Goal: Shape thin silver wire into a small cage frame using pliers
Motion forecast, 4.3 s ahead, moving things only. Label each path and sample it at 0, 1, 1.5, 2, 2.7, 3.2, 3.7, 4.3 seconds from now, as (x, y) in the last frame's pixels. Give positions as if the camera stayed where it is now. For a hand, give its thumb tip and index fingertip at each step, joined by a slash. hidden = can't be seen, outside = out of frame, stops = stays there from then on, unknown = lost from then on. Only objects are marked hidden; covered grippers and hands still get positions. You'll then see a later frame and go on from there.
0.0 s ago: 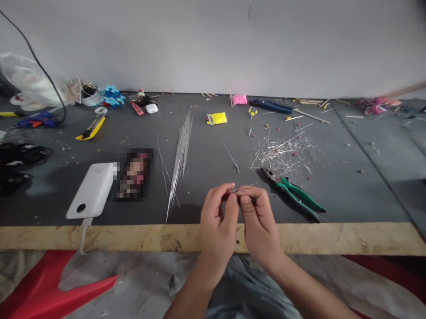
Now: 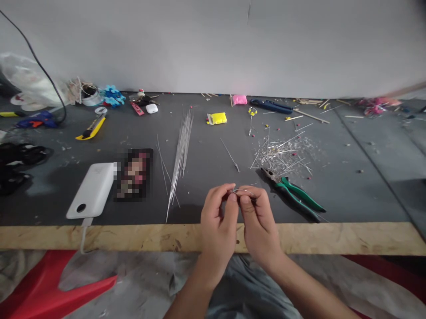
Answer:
left hand: (231, 195)/(235, 188) (229, 195)/(234, 194) (228, 195)/(233, 194) (227, 187)/(227, 187) (227, 189)/(227, 188) (229, 189)/(229, 188) (227, 191)/(227, 191) (227, 192)/(229, 193)
right hand: (245, 197)/(239, 197) (238, 198)/(234, 199) (237, 196)/(238, 196) (240, 193)/(239, 194) (239, 186)/(232, 192) (244, 183)/(235, 190) (240, 186)/(233, 191) (240, 186)/(235, 196)

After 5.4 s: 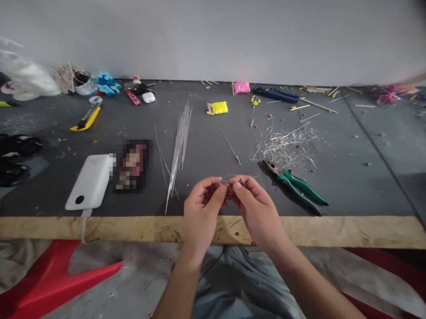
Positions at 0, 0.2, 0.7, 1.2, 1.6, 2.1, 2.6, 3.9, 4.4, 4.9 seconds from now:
small silver wire cage frame: (230, 186) (228, 186) (228, 188) (228, 192) (227, 193) (227, 192) (225, 193) (227, 192) (224, 193) (223, 192)
left hand: (223, 187)/(221, 180) (221, 187)/(220, 179) (221, 188)/(229, 188) (225, 190)/(223, 182) (224, 189)/(224, 185) (226, 190)/(222, 179) (223, 191)/(217, 178) (228, 198)/(227, 183) (226, 193)/(218, 187) (223, 195)/(219, 185)
right hand: (235, 182)/(232, 186) (234, 182)/(230, 186) (233, 184)/(231, 189) (234, 183)/(233, 188) (230, 189)/(229, 193) (230, 189)/(233, 193) (229, 190)/(232, 197) stops

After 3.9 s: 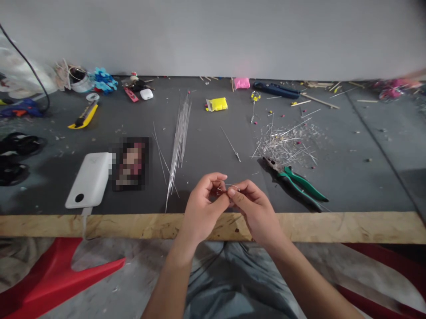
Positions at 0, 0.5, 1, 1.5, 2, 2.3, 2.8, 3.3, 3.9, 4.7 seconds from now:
left hand: (228, 195)/(227, 180) (225, 190)/(217, 184) (222, 192)/(218, 183) (218, 195)/(216, 187) (213, 189)/(217, 188) (223, 190)/(219, 183) (219, 184)/(219, 187) (218, 182)/(220, 191) (221, 185)/(221, 192) (223, 181)/(224, 183)
right hand: (230, 191)/(233, 195) (229, 190)/(229, 193) (230, 190)/(230, 193) (229, 193)/(231, 195) (227, 193)/(229, 196) (233, 189)/(235, 191) (230, 191)/(231, 191) (228, 191)/(230, 192) (233, 194)/(232, 193) (228, 185)/(226, 186)

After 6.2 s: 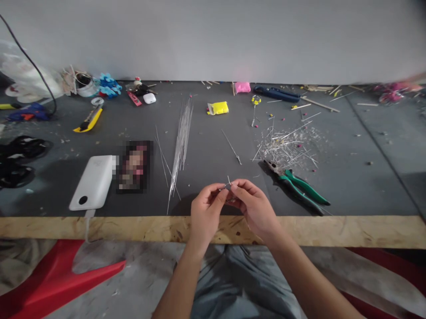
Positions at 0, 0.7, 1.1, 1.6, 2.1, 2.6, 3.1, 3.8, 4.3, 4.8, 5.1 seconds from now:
left hand: (227, 190)/(226, 186) (234, 196)/(229, 192) (234, 200)/(233, 197) (228, 197)/(225, 190) (222, 191)/(217, 184) (225, 192)/(224, 188) (224, 192)/(225, 194) (231, 193)/(224, 195) (228, 193)/(225, 190) (229, 192)/(227, 186) (229, 193)/(228, 184)
right hand: (233, 185)/(233, 188) (235, 187)/(235, 190) (238, 186)/(239, 195) (241, 186)/(239, 192) (236, 194)/(237, 196) (235, 194)/(235, 197) (235, 205)/(237, 207) (233, 194)/(231, 192) stops

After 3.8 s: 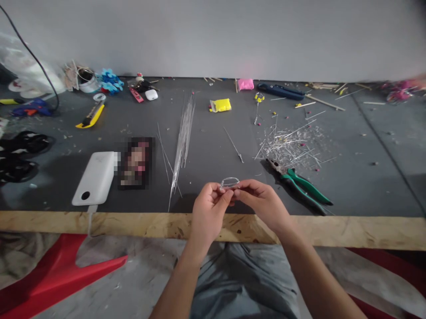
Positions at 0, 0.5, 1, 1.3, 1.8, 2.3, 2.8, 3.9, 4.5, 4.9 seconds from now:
left hand: (232, 191)/(225, 193) (229, 191)/(226, 188) (231, 190)/(229, 184) (231, 191)/(229, 182) (233, 188)/(228, 179) (233, 189)/(228, 180) (232, 191)/(230, 190) stops

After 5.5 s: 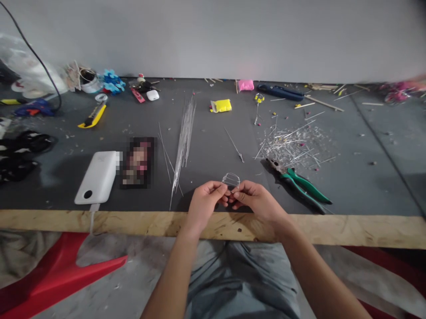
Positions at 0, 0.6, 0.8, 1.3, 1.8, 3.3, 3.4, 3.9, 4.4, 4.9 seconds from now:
left hand: (228, 185)/(229, 190) (229, 185)/(228, 183) (231, 186)/(229, 182) (229, 187)/(230, 183) (226, 185)/(227, 184) (224, 185)/(225, 184) (226, 185)/(226, 183) (231, 185)/(231, 188) (229, 183)/(228, 184) (234, 188)/(236, 182)
right hand: (233, 193)/(234, 196) (234, 188)/(233, 193) (235, 188)/(234, 193) (233, 189)/(236, 196) (233, 189)/(234, 197) (234, 190)/(233, 196) (235, 187)/(234, 192) (234, 188)/(234, 191) (236, 187)/(232, 189) (240, 183)/(238, 185)

